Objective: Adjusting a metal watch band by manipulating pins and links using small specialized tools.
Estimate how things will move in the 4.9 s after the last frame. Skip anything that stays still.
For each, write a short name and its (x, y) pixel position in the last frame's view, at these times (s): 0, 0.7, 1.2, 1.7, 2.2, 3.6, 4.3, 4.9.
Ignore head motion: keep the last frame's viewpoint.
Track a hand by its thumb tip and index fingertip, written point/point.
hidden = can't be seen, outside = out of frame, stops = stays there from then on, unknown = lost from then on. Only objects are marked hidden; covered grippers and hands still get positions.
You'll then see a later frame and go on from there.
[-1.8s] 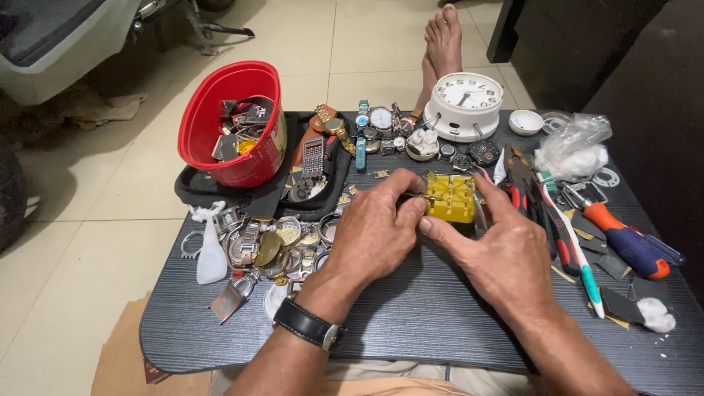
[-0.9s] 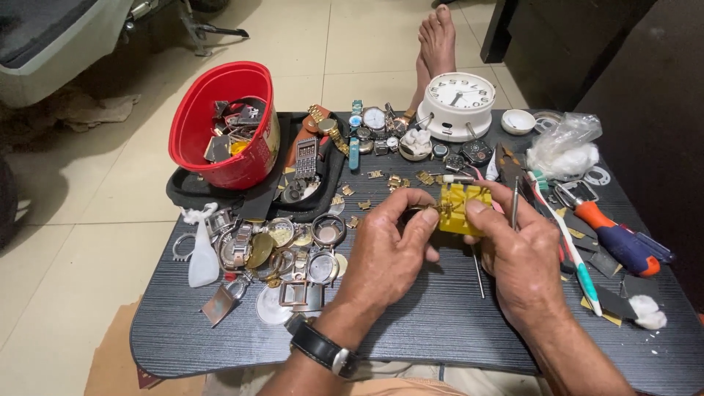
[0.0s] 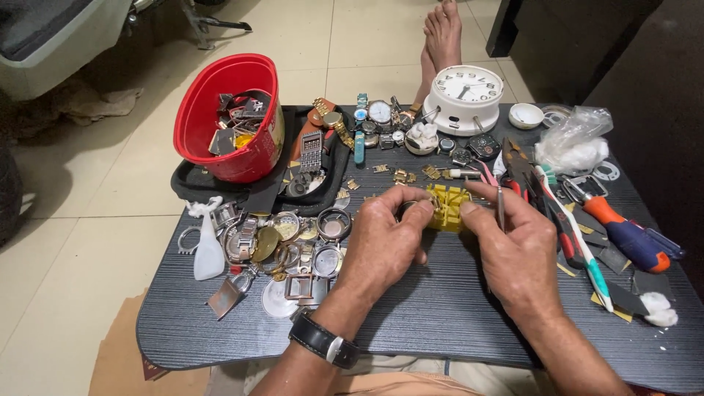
gold metal band watch: (421, 205) (444, 219) (446, 227) (450, 228) (448, 231) (449, 222) (447, 218) (446, 216)
thin steel pin punch: (500, 209) (486, 215) (488, 214) (490, 214) (487, 212) (503, 202) (509, 199) (510, 198)
left hand: (426, 210)/(433, 206) (438, 220)/(443, 227) (443, 228)/(447, 234) (446, 229)/(450, 234) (446, 233)/(450, 237) (444, 219)/(449, 226) (442, 216)/(448, 218) (441, 219)/(444, 217)
right hand: (468, 213)/(467, 188) (450, 237)/(447, 213) (454, 241)/(453, 231) (458, 243)/(457, 231) (458, 245)/(460, 235) (468, 224)/(461, 203) (471, 218)/(468, 200) (471, 210)/(468, 194)

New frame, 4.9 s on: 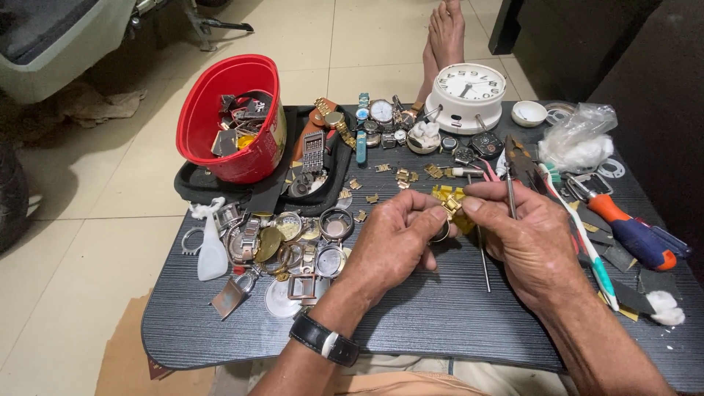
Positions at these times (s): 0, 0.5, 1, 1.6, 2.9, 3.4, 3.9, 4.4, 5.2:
gold metal band watch: (447, 215) (449, 216) (444, 213) (433, 222) (418, 222) (420, 215) (428, 203) stops
thin steel pin punch: (510, 196) (512, 195) (510, 194) (505, 199) (489, 219) (487, 214) (483, 216) (492, 210) (495, 223)
small watchmaker's hammer: (480, 232) (480, 232) (480, 232) (480, 232) (480, 232) (480, 232) (480, 232) (475, 201) (467, 196)
left hand: (441, 217)/(444, 216) (445, 217)/(445, 218) (446, 221)/(443, 203) (450, 227)/(442, 216) (426, 225)/(424, 220) (429, 214)/(426, 212) (433, 202)/(431, 196) stops
right hand: (471, 208)/(468, 192) (472, 212)/(470, 195) (471, 213)/(470, 200) (467, 218)/(465, 203) (474, 242)/(485, 228) (480, 229)/(489, 248) (474, 237)/(489, 237) (480, 225)/(489, 238) (473, 221)/(478, 213)

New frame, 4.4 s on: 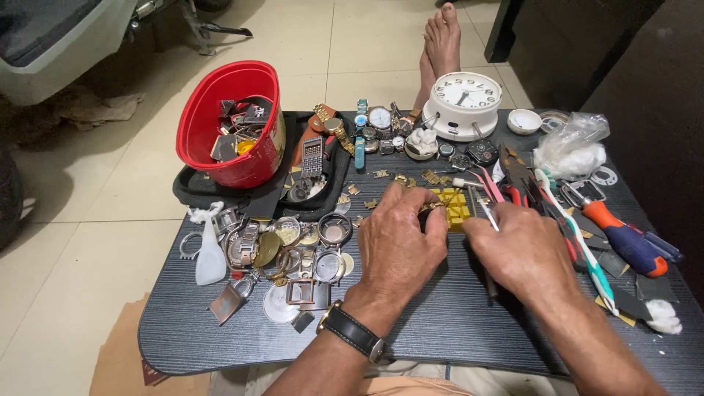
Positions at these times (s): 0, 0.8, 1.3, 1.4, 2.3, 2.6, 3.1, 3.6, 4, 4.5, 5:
thin steel pin punch: (489, 217) (492, 230) (475, 230) (475, 229) (475, 230) (476, 231) (483, 226) (485, 226) (502, 223) (485, 220) (485, 219)
small watchmaker's hammer: (473, 210) (466, 206) (449, 206) (446, 206) (448, 202) (448, 202) (452, 201) (457, 198) (479, 199) (470, 207) (465, 191)
right hand: (477, 232)/(487, 245) (471, 229)/(476, 220) (457, 232)/(454, 225) (453, 232)/(456, 229) (457, 231)/(455, 230) (458, 232)/(455, 228) (452, 229)/(455, 224) (462, 227)/(461, 226) (479, 225)/(486, 207) (479, 232)/(486, 212) (476, 238)/(478, 221)

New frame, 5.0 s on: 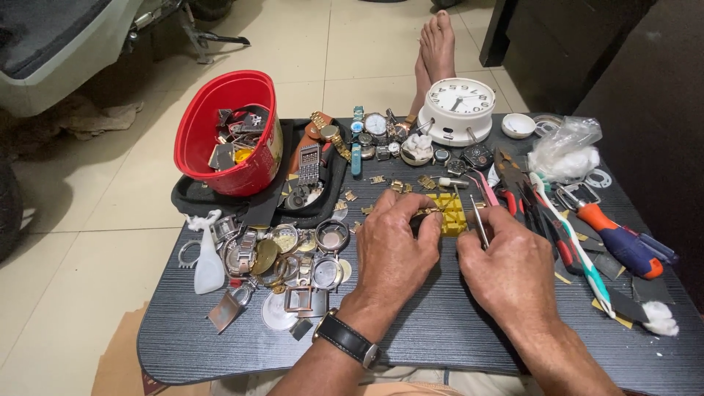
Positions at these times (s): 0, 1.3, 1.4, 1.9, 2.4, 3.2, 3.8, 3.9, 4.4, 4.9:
thin steel pin punch: (480, 222) (482, 207) (482, 207) (476, 207) (441, 226) (443, 213) (449, 216) (448, 214) stops
right hand: (471, 241)/(473, 224) (481, 218)/(467, 217) (485, 221)/(467, 215) (480, 225)/(466, 216) (448, 242)/(438, 211) (449, 230)/(445, 205) (457, 231)/(452, 205) (456, 230)/(454, 205) (453, 231)/(453, 211) (449, 231)/(447, 214)

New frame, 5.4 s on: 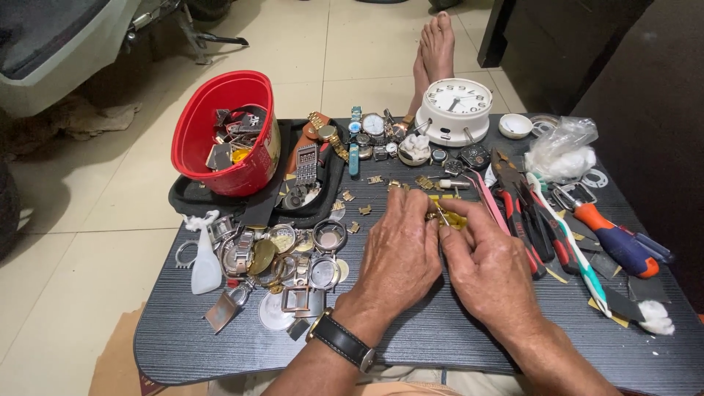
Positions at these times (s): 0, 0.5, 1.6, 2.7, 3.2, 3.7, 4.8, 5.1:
left hand: (431, 222)/(426, 214) (431, 222)/(426, 214) (432, 226)/(428, 215) (430, 218)/(438, 213) stops
right hand: (448, 233)/(443, 206) (446, 234)/(444, 231) (444, 234)/(453, 223) (455, 220)/(441, 237) (453, 226)/(447, 229) (454, 226)/(455, 222) (465, 232)/(461, 223) (462, 233)/(460, 229)

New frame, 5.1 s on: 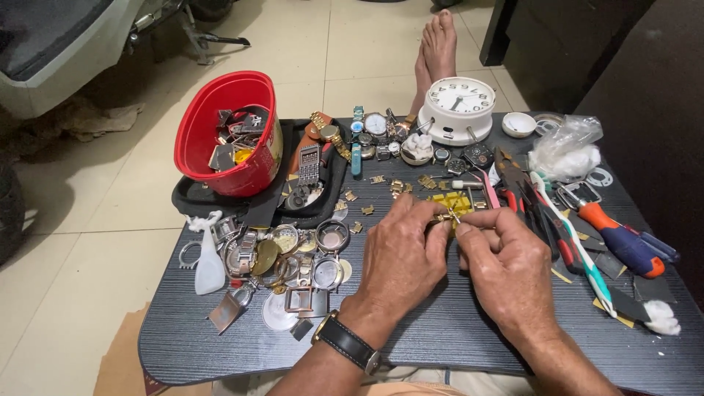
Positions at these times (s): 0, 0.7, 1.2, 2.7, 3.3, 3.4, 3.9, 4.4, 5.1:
gold metal band watch: (443, 218) (443, 217) (444, 216) (443, 214) (453, 216) (452, 216) (449, 214) (436, 217) (407, 184)
thin steel pin punch: (455, 217) (453, 218) (451, 218) (484, 220) (490, 216) (490, 216) (482, 201) (482, 214) (480, 200)
left hand: (441, 226)/(441, 215) (440, 225)/(437, 217) (443, 226)/(436, 215) (440, 211)/(441, 215) (445, 217)/(451, 206) (442, 215)/(452, 206) (444, 217)/(450, 210) (451, 220)/(449, 210) (405, 190)/(412, 177)
right hand: (465, 233)/(462, 229) (463, 232)/(459, 231) (461, 233)/(458, 233) (461, 221)/(452, 230) (468, 223)/(461, 229) (467, 222)/(458, 225) (480, 212)/(458, 228) (465, 221)/(457, 222) (475, 212)/(458, 220)

